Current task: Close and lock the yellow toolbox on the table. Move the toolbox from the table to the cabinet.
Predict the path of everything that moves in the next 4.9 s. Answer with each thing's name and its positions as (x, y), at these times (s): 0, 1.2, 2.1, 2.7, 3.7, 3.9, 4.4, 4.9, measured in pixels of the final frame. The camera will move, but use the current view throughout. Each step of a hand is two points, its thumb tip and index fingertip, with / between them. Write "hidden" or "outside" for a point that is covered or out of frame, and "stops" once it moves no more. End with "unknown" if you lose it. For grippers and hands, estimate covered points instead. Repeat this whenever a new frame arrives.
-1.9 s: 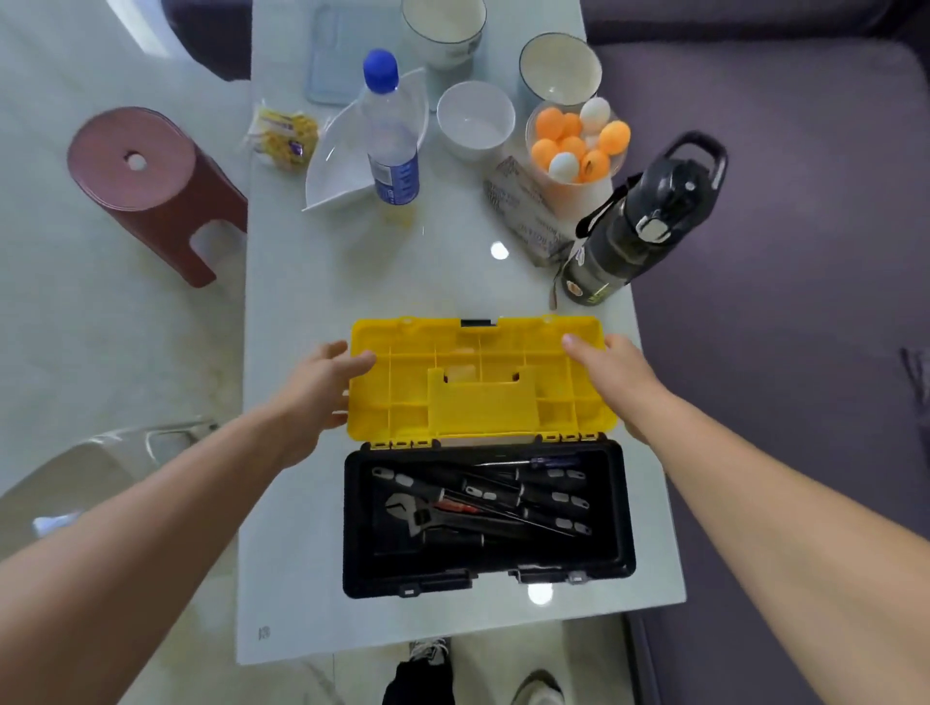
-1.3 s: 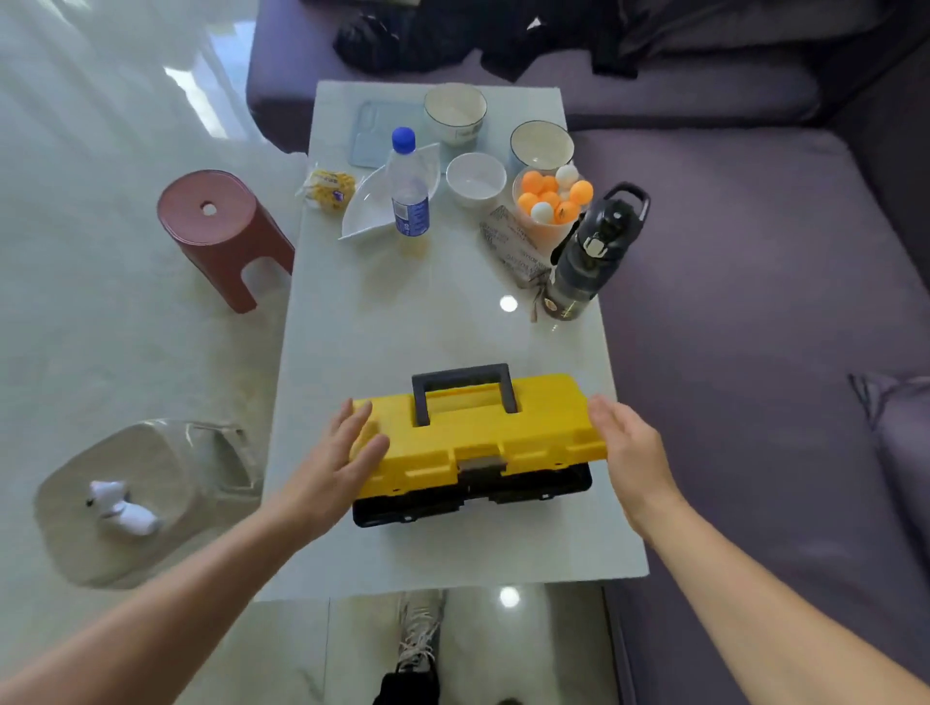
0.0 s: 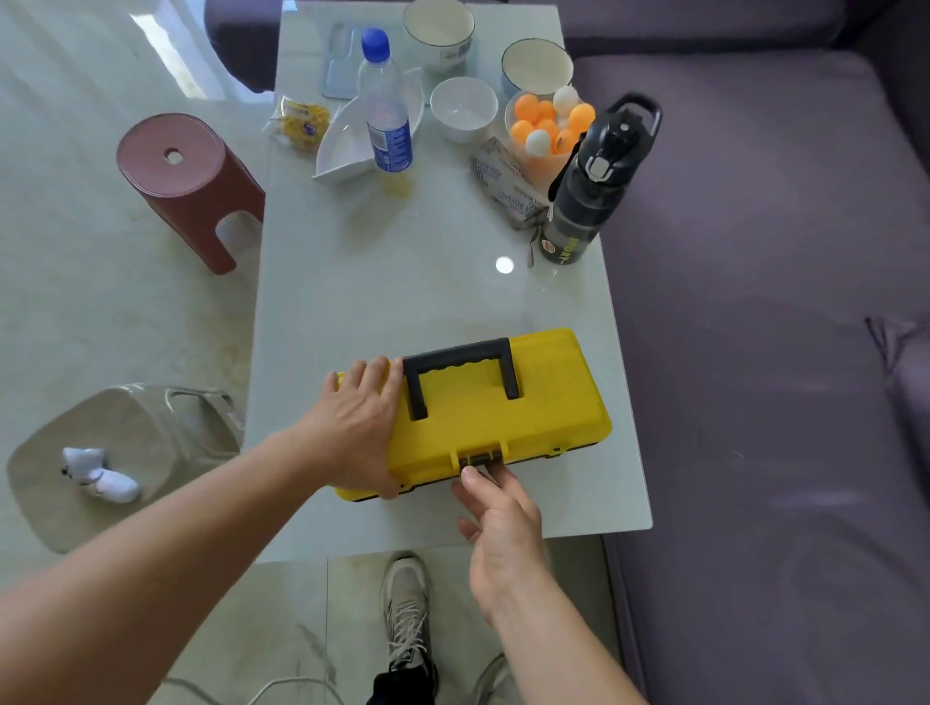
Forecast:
yellow and black toolbox: (472, 414) (472, 415) (462, 418) (533, 507) hidden hidden hidden hidden
left hand: (406, 496)/(405, 358) (412, 495)/(403, 366) (473, 417)/(487, 404) (866, 383)/(646, 430) unknown
right hand: (461, 469)/(472, 453) (481, 451)/(472, 466) (492, 419)/(541, 368) (607, 465)/(699, 349) unknown

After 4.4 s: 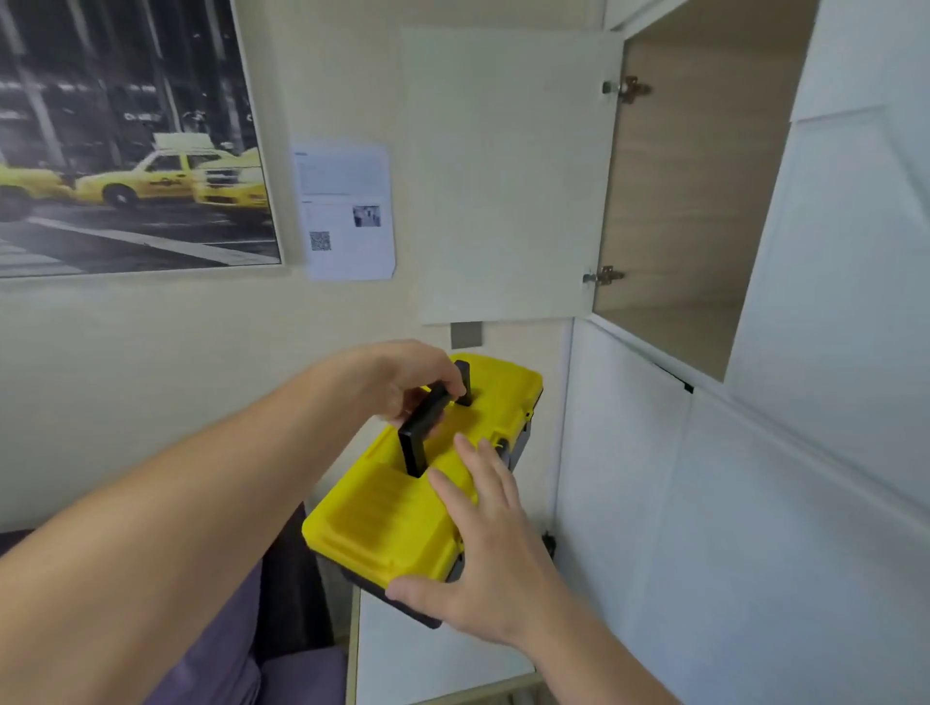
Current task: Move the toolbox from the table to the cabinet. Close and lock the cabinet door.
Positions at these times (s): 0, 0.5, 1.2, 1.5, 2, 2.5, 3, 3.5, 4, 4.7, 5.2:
yellow and black toolbox: (424, 480) (599, 298) (664, 272) (685, 293) (674, 286) (714, 286) (706, 283) (609, 240) (609, 240) (609, 240) hidden
white cabinet door: (509, 174) (509, 174) (509, 174) (509, 174) (509, 174) (509, 174) (509, 174) (509, 174) (476, 185) (600, 167) (693, 180)
left hand: (461, 400)/(450, 398) (598, 272)/(588, 271) (704, 238)/(702, 240) (718, 259)/(721, 258) (670, 276)/(683, 271) (686, 298)/(708, 275) (635, 292)/(630, 266) (418, 246)/(402, 229) (430, 253)/(423, 232) (605, 291)/(598, 240) (709, 325)/(722, 266)
right hand: (387, 586)/(427, 462) (546, 377)/(569, 311) (646, 297)/(678, 268) (666, 297)/(693, 279) (663, 295)/(676, 277) (709, 296)/(712, 271) (687, 289)/(703, 264) (527, 239)/(527, 207) (511, 244)/(509, 212) (577, 209)/(575, 201) (708, 221)/(713, 212)

